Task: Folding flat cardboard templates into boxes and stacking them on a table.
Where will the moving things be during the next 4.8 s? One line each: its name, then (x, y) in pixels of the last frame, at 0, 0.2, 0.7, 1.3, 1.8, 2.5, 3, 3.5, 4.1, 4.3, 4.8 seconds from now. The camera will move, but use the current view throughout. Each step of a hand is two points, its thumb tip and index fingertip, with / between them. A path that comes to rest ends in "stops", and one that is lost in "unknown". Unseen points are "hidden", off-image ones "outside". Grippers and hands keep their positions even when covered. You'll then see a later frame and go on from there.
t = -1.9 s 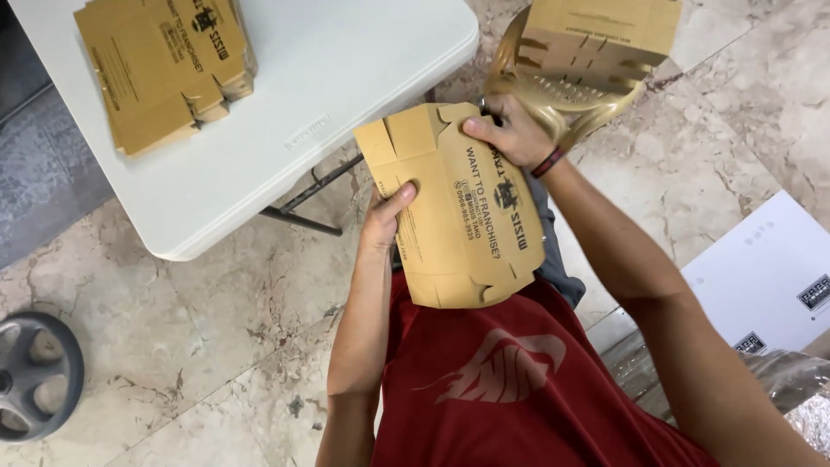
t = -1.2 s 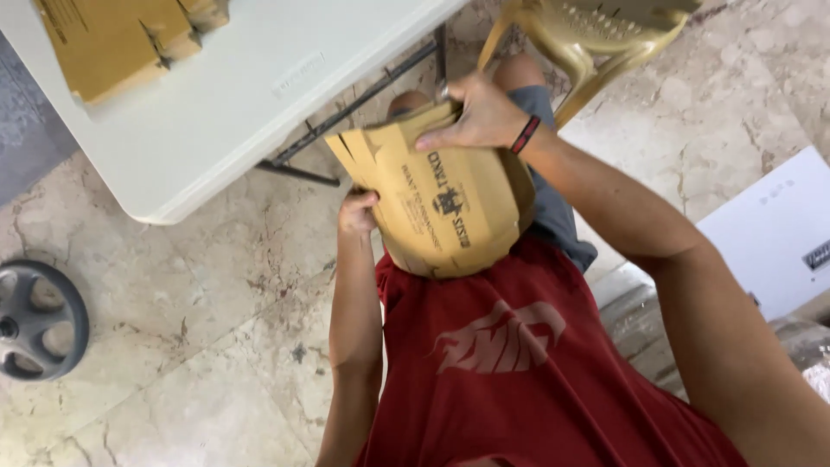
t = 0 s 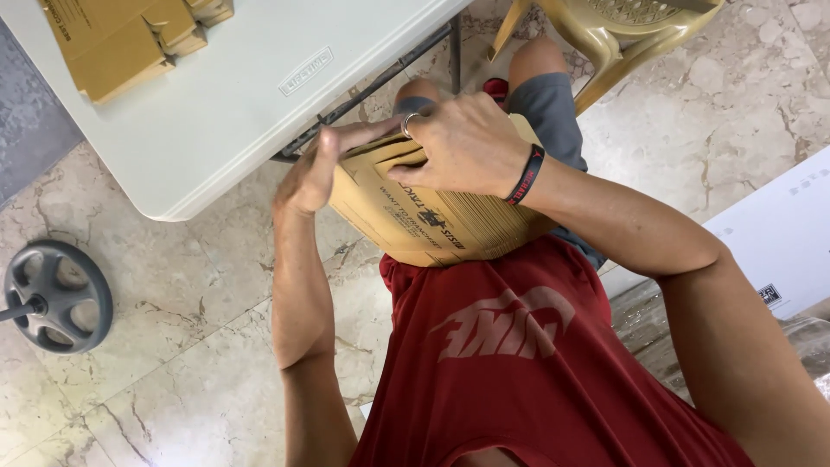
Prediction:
stack of flat brown printed cardboard box templates: (434, 201) (430, 199) (441, 199) (444, 199) (449, 202) (451, 200) (448, 193) stops
left hand: (317, 139)/(400, 121) (356, 158)/(391, 112) (358, 125)/(378, 148) (344, 134)/(362, 172) (345, 130)/(348, 171) (326, 141)/(350, 177) (328, 141)/(349, 175) (326, 142)/(350, 177) (329, 144)/(349, 180) (328, 145)/(349, 180) (331, 145)/(338, 182)
right hand: (388, 171)/(425, 147) (385, 169)/(427, 149) (389, 177)/(419, 157) (382, 196)/(419, 158) (536, 140)/(490, 124) (504, 204)/(481, 184) (498, 205)/(474, 163) (491, 195)/(473, 162) (485, 213)/(464, 167) (488, 209)/(468, 171) (496, 206)/(466, 166)

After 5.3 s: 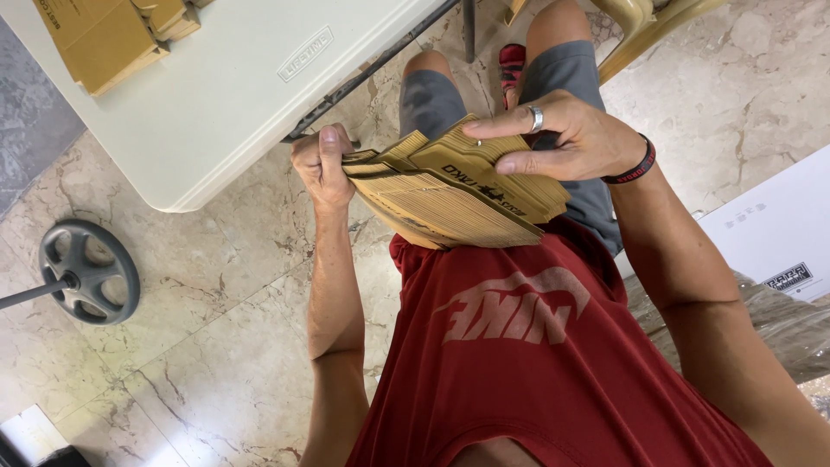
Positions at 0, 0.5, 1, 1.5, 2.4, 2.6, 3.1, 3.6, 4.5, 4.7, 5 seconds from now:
stack of flat brown printed cardboard box templates: (451, 185) (449, 178) (449, 179) (444, 179) (439, 178) (439, 173) (443, 169) (438, 175) stops
right hand: (502, 173)/(468, 131) (505, 156)/(467, 145) (492, 210)/(467, 152) (492, 157)/(457, 143) (488, 141)/(443, 129) (471, 196)/(441, 131) (469, 202)/(444, 135) (471, 144)/(433, 127) (459, 159)/(433, 126) (468, 156)/(420, 142) (450, 216)/(423, 146)

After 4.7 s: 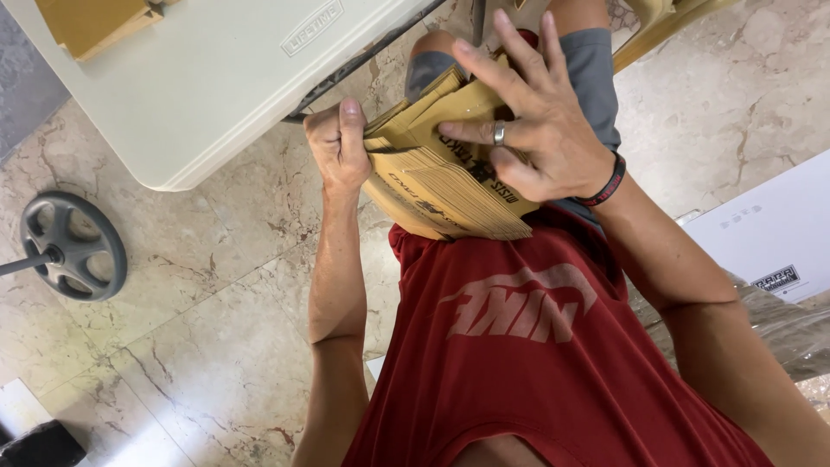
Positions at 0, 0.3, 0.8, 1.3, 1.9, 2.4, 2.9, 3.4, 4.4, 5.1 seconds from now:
right hand: (483, 143)/(434, 126) (461, 205)/(437, 130) (470, 196)/(442, 133) (476, 135)/(432, 125) (460, 200)/(437, 131) (452, 146)/(436, 126) (452, 205)/(434, 134) (450, 164)/(434, 124) (450, 197)/(431, 138) (439, 207)/(421, 135)

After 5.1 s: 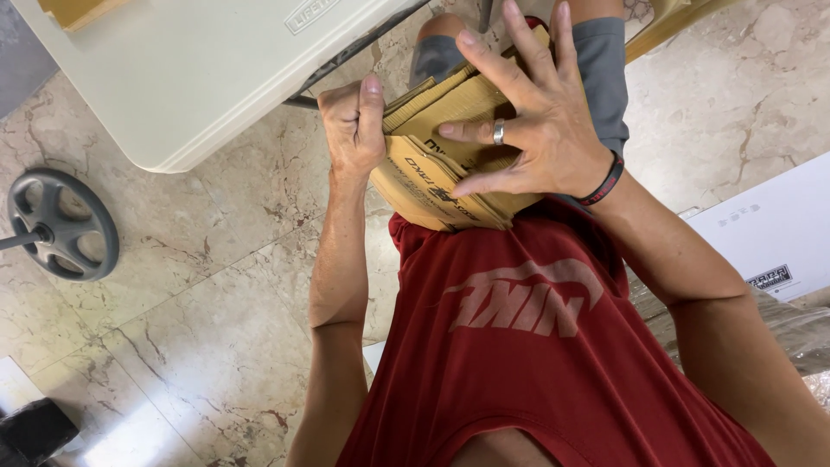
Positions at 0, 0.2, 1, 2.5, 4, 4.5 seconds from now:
stack of flat brown printed cardboard box templates: (458, 144) (459, 142) (463, 160) (483, 132) outside outside
left hand: (374, 83)/(368, 128) (375, 83)/(369, 127) (387, 75)/(383, 120) outside outside outside
right hand: (447, 201)/(431, 125) (447, 194)/(434, 126) (452, 147)/(438, 64) (507, 123)/(525, 113) unknown

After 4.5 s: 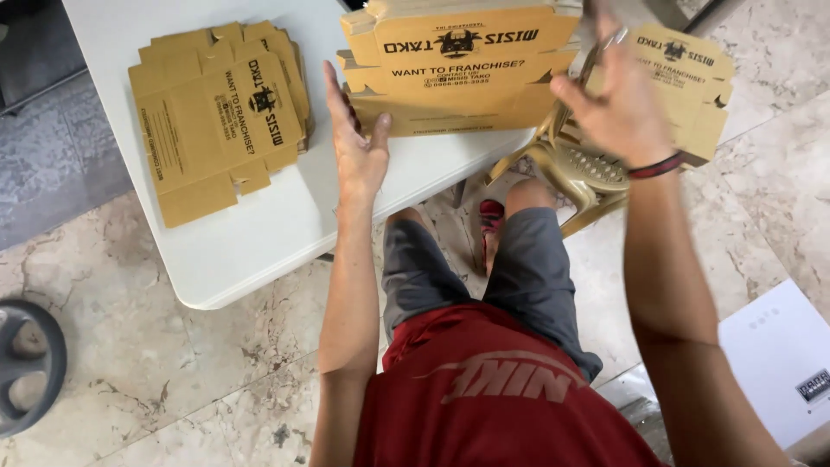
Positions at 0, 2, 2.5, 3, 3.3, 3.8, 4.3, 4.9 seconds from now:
stack of flat brown printed cardboard box templates: (456, 67) (660, 101) (659, 101) (683, 82) (668, 98) (674, 86) (674, 85) (671, 93)
right hand: (529, 82)/(567, 63) (631, 146)/(627, 154) (633, 139)/(626, 156) (761, 111)/(753, 118) (745, 96)/(758, 101) (635, 137)/(604, 155) (632, 136)/(610, 147) (750, 134)/(756, 127)

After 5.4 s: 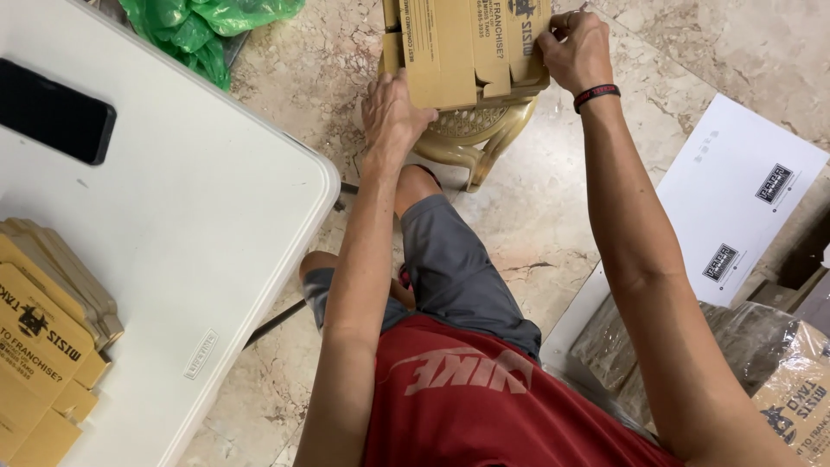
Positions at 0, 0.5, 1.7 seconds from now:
stack of flat brown printed cardboard box templates: (469, 36) (470, 36) (392, 140)
left hand: (435, 113)/(400, 68) (436, 116)/(403, 78) (48, 348)/outside
right hand: (545, 30)/(537, 35) (542, 33)/(540, 37) (282, 220)/(267, 195)

